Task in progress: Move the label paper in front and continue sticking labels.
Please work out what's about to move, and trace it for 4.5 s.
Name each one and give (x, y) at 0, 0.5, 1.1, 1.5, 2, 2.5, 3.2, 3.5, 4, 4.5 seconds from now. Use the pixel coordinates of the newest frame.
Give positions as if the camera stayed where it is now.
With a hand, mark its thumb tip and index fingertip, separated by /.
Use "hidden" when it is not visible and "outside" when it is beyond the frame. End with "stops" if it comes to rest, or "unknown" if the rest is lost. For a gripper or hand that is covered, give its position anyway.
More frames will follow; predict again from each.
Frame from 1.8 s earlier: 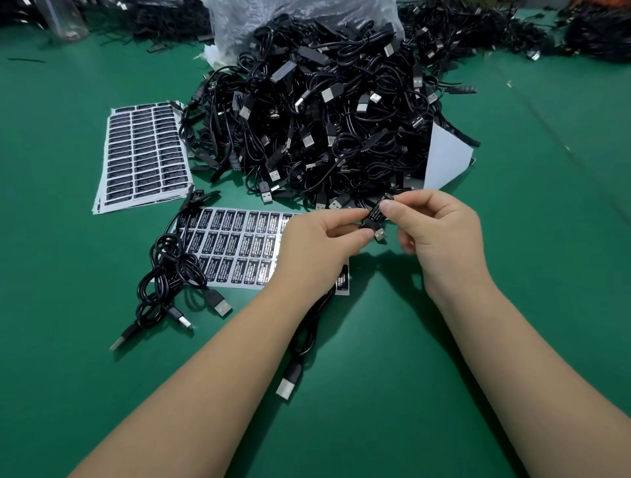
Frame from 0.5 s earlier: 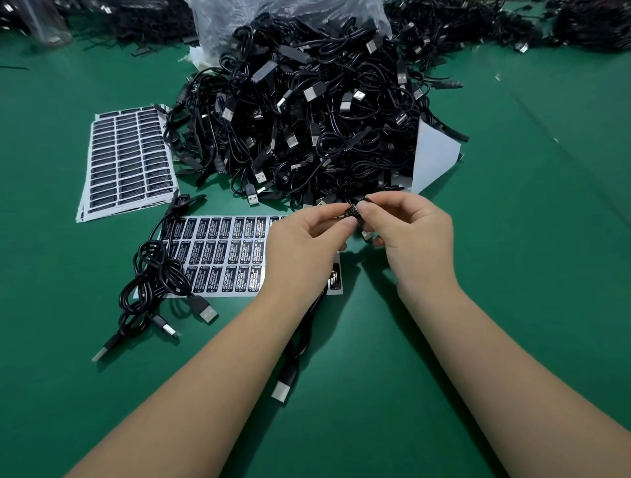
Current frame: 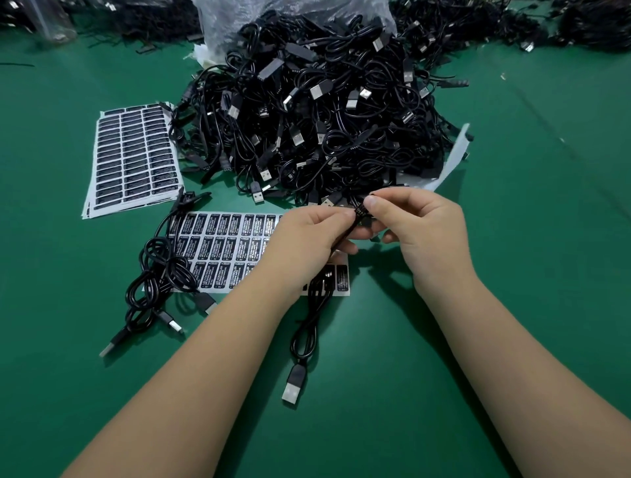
small black label: (363, 211) (380, 195) (364, 210) (365, 211) (366, 209) (373, 206) (365, 214) stops
left hand: (352, 210)/(367, 217) (347, 217)/(365, 222) (348, 217)/(379, 206) (358, 206)/(370, 219) (359, 206)/(378, 210) (356, 215)/(375, 216) (354, 216)/(368, 215) (357, 212)/(370, 220) stops
right hand: (365, 198)/(369, 195) (387, 181)/(389, 179) (370, 196)/(376, 193) (367, 199)/(374, 194) (370, 198)/(374, 197) (377, 194)/(379, 195) (370, 200)/(375, 197) (367, 203)/(371, 199) (366, 197)/(368, 198) (368, 198)/(371, 207)

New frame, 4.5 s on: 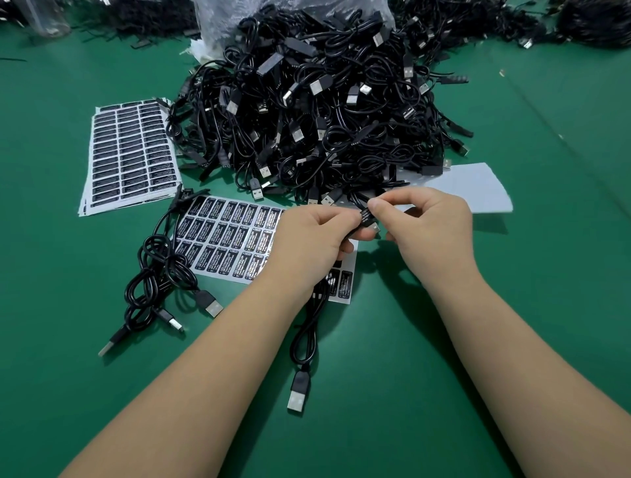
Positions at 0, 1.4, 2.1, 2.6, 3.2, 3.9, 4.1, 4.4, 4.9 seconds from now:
black USB cable: (315, 306) (315, 306) (314, 305) (316, 308) (314, 316) (312, 316) (313, 317) (311, 322) (270, 281)
small black label: (367, 215) (368, 210) (367, 209) (376, 211) (370, 209) (361, 214) (358, 220) (373, 217) (283, 173)
left hand: (357, 211)/(369, 219) (355, 213)/(370, 217) (356, 208)/(376, 204) (366, 219)/(382, 205) (364, 218)/(369, 197) (359, 219)/(379, 198) (361, 227)/(382, 202) (367, 226)/(369, 203) (271, 183)/(280, 175)
right hand: (369, 195)/(373, 203) (400, 194)/(386, 184) (370, 211)/(375, 189) (381, 200)/(379, 198) (386, 199)/(374, 193) (365, 209)/(363, 205) (361, 209)/(365, 209) (382, 194)/(362, 196) (334, 244)/(320, 228)

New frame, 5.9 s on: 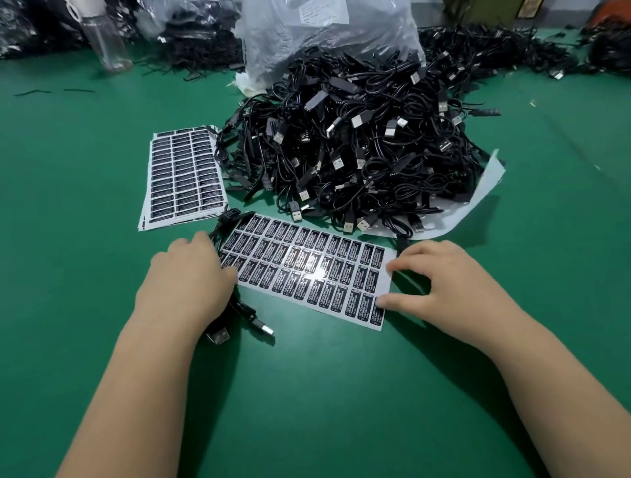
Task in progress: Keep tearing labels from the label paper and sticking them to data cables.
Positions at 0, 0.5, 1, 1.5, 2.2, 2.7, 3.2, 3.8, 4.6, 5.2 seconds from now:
black USB cable: (215, 320) (216, 281) stops
white sheet of black labels: (304, 267) (303, 262) (294, 260) (293, 259) (293, 259) (293, 259) (289, 263) (281, 265) stops
black USB cable: hidden hidden hidden hidden hidden hidden hidden (365, 171) (369, 242) (366, 203)
small black label: (378, 315) (378, 315) (378, 315) (378, 315) (363, 289) (364, 290) (418, 191) (524, 175) (501, 205) (495, 182)
left hand: (230, 261)/(204, 252) (380, 299)/(368, 237) (381, 327)/(345, 237) (381, 317)/(347, 238) (353, 290)/(347, 239) (353, 289)/(347, 238) (355, 269)/(343, 240) (406, 170)/(392, 140) (374, 221)/(381, 220) (363, 184)/(366, 191)
right hand: (376, 300)/(375, 263) (365, 287)/(366, 247) (351, 291)/(357, 266) (357, 277)/(360, 255) (358, 271)/(355, 264) (364, 281)/(363, 282) (436, 222)/(416, 191) (456, 211)/(510, 173) (491, 199)/(501, 201) (479, 191)/(481, 179)

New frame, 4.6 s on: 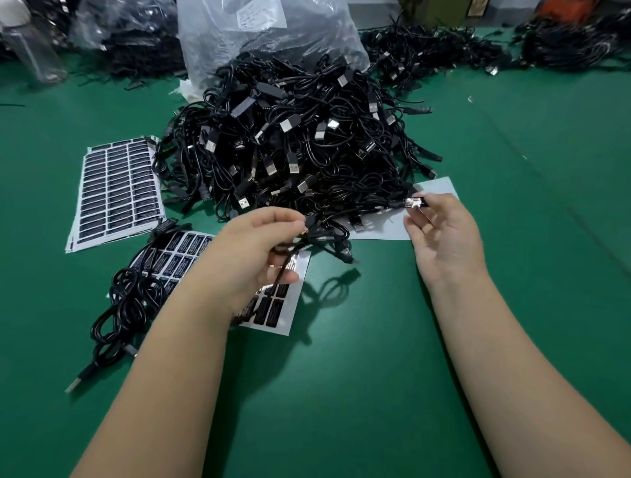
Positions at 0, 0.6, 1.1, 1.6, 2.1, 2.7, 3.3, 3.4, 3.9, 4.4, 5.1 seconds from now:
black USB cable: (299, 246) (284, 209) (276, 194) (281, 191) (272, 212) (270, 216) (271, 222) (271, 223) (270, 231) (272, 233) (274, 238)
small black label: (416, 202) (400, 181) (358, 178) (364, 183) (384, 168) (375, 187) (370, 202) (372, 202) (348, 224) (340, 232) (345, 235)
left hand: (303, 226)/(308, 224) (280, 190)/(284, 197) (261, 184)/(255, 186) (269, 187)/(271, 190) (333, 220)/(341, 211) (334, 227)/(340, 210) (341, 241)/(342, 219) (337, 235)/(338, 216) (348, 236)/(343, 213) (356, 245)/(348, 219) (353, 245)/(353, 224)
right hand: (419, 195)/(426, 196) (399, 189)/(403, 177) (337, 235)/(356, 178) (347, 220)/(360, 180) (343, 221)/(382, 164) (359, 209)/(375, 182) (354, 223)/(366, 198) (364, 214)/(371, 200) (351, 224)/(360, 221) (346, 230)/(356, 228) (344, 233)/(355, 231)

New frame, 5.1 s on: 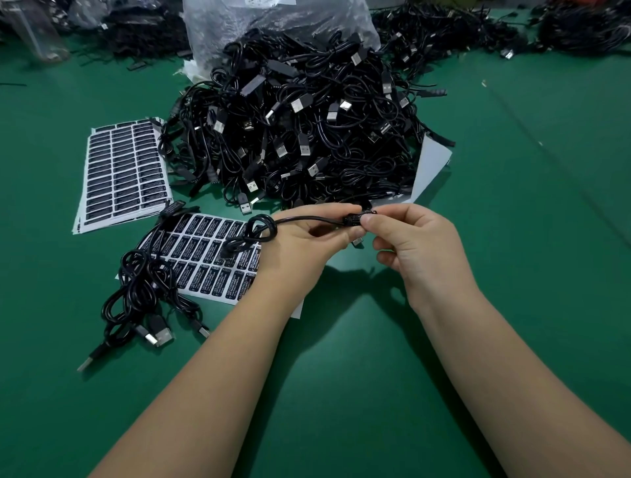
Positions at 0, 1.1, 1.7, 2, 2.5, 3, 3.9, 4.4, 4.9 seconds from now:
black USB cable: (286, 221) (286, 231) (277, 220) (279, 224) (278, 224) (273, 222) (268, 216) stops
small black label: (359, 218) (358, 217) (358, 210) (354, 212) (353, 212) (355, 213) (348, 207) stops
left hand: (366, 229)/(368, 206) (366, 221)/(367, 206) (363, 220)/(362, 199) (363, 221)/(362, 202) (361, 220)/(363, 200) (350, 213)/(358, 202) (329, 193)/(352, 197) (331, 198)/(354, 196) (330, 198)/(358, 199)
right hand: (358, 217)/(369, 214) (356, 212)/(364, 212) (370, 201)/(370, 207) (370, 204)/(369, 213) (366, 207)/(369, 219) (362, 207)/(368, 200) (350, 215)/(351, 199) (358, 211)/(359, 192) (358, 213)/(360, 197)

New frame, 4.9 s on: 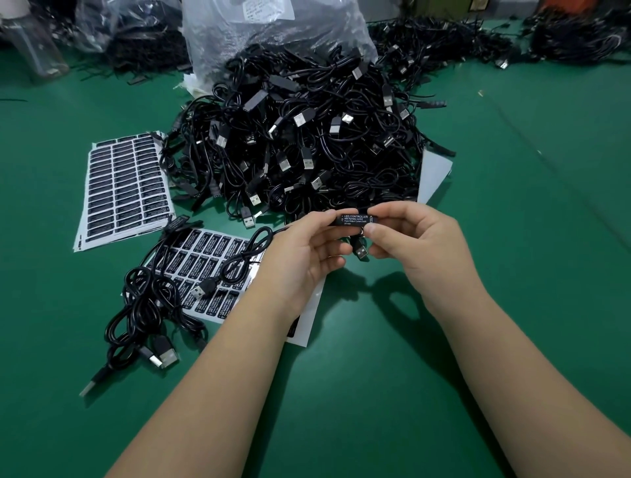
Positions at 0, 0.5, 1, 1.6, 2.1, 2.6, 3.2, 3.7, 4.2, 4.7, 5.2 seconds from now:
black USB cable: (275, 233) (278, 231) (290, 238) (299, 247) (292, 290) (126, 278) (189, 257) (187, 269) stops
small black label: (356, 219) (357, 219) (364, 215) (372, 210) (347, 222) hidden hidden hidden hidden hidden hidden
bunch of black USB cables: (143, 306) (143, 306) (143, 306) (143, 306) (143, 306) (143, 306) (198, 317) (165, 292) stops
black USB cable: hidden hidden hidden hidden hidden (347, 224) (347, 224) (347, 224) (347, 224) (370, 230) (334, 277)
left hand: (335, 212)/(364, 214) (343, 216)/(372, 211) (361, 221)/(382, 213) (366, 223)/(365, 237) (309, 276)/(293, 322) (141, 218)/(161, 240) (200, 256)/(185, 228) (326, 227)/(314, 199) (312, 220)/(312, 206) (319, 232)/(326, 255) (292, 200)/(312, 203)
right hand: (364, 227)/(366, 211) (368, 217)/(370, 213) (365, 208)/(373, 220) (377, 204)/(373, 208) (356, 226)/(343, 228) (283, 315)/(278, 288) (288, 316)/(270, 280) (359, 239)/(373, 239) (353, 238)/(359, 246) (370, 225)/(370, 206) (326, 287)/(336, 315)

